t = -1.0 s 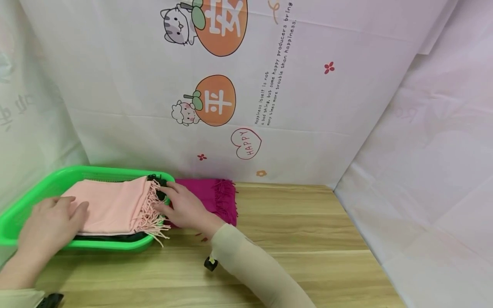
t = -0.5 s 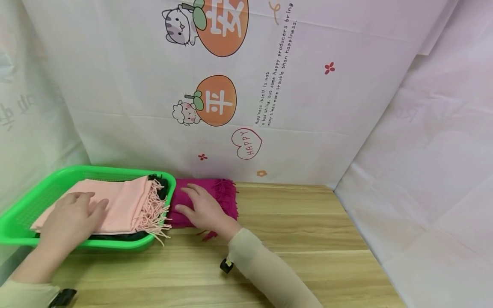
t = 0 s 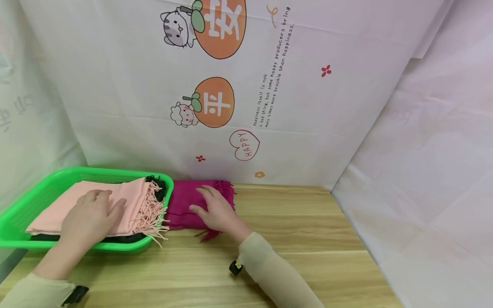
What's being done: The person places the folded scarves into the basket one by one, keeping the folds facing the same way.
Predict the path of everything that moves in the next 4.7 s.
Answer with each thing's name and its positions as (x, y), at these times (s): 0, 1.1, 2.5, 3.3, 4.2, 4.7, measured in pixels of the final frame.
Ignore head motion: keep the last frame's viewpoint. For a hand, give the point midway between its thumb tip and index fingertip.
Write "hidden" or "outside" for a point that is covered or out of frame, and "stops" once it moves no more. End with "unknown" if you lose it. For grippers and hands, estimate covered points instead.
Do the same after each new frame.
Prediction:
folded magenta fringed scarf: (199, 204) (199, 204) (199, 204) (200, 204) (201, 205) (209, 210)
left hand: (122, 197) (161, 195) (198, 197) (203, 205) (202, 216) (202, 217)
right hand: (199, 197) (218, 197) (222, 194) (227, 198) (229, 201) (237, 205)

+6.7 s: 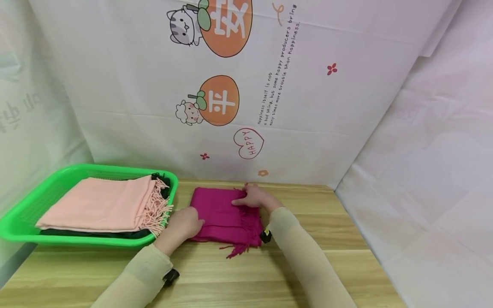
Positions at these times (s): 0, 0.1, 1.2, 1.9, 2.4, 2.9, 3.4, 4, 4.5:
folded magenta fringed scarf: (223, 216) (223, 216) (225, 217) (227, 220) (228, 223) (229, 225) (229, 228) (230, 233) (229, 234)
left hand: (204, 223) (205, 224) (206, 226) (206, 224) (205, 225) (205, 227) (204, 235) stops
right hand: (241, 196) (241, 197) (240, 203) (243, 206) (244, 210) (246, 212) stops

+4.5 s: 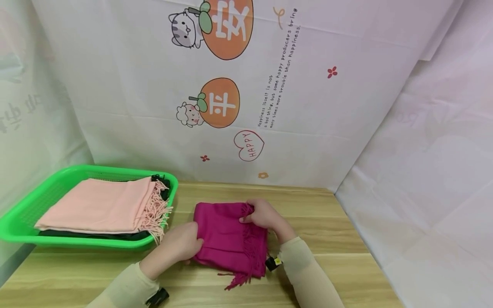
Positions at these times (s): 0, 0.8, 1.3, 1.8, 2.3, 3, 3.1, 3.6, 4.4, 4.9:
folded magenta fringed scarf: (229, 236) (229, 233) (227, 231) (224, 229) (221, 226) (211, 216) (208, 215) (196, 208) (174, 200) (157, 197)
left hand: (203, 239) (203, 237) (200, 234) (198, 230) (194, 227) (184, 217) (182, 215) (168, 203) (144, 203) (127, 194)
right hand: (247, 217) (246, 214) (245, 211) (243, 209) (241, 205) (234, 196) (232, 195) (222, 188) (205, 179) (192, 175)

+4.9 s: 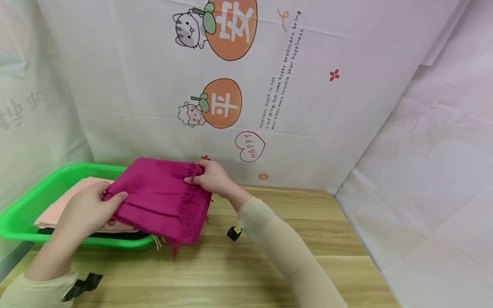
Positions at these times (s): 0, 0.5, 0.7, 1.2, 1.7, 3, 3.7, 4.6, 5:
folded magenta fringed scarf: (158, 197) (143, 194) (138, 193) (127, 190) (119, 192) (107, 199) (108, 203) stops
left hand: (127, 193) (110, 186) (104, 187) (92, 189) (80, 187) (62, 193) (62, 198) unknown
right hand: (193, 175) (180, 172) (177, 171) (169, 168) (162, 167) (152, 167) (152, 169) (153, 169) (151, 175)

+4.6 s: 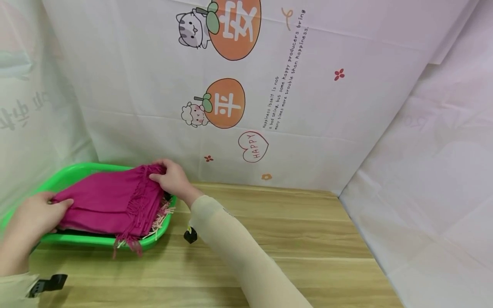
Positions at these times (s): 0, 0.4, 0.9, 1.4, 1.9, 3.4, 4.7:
right hand: (156, 169) (154, 175) (136, 185) (134, 197) (134, 208) (137, 215) (139, 215)

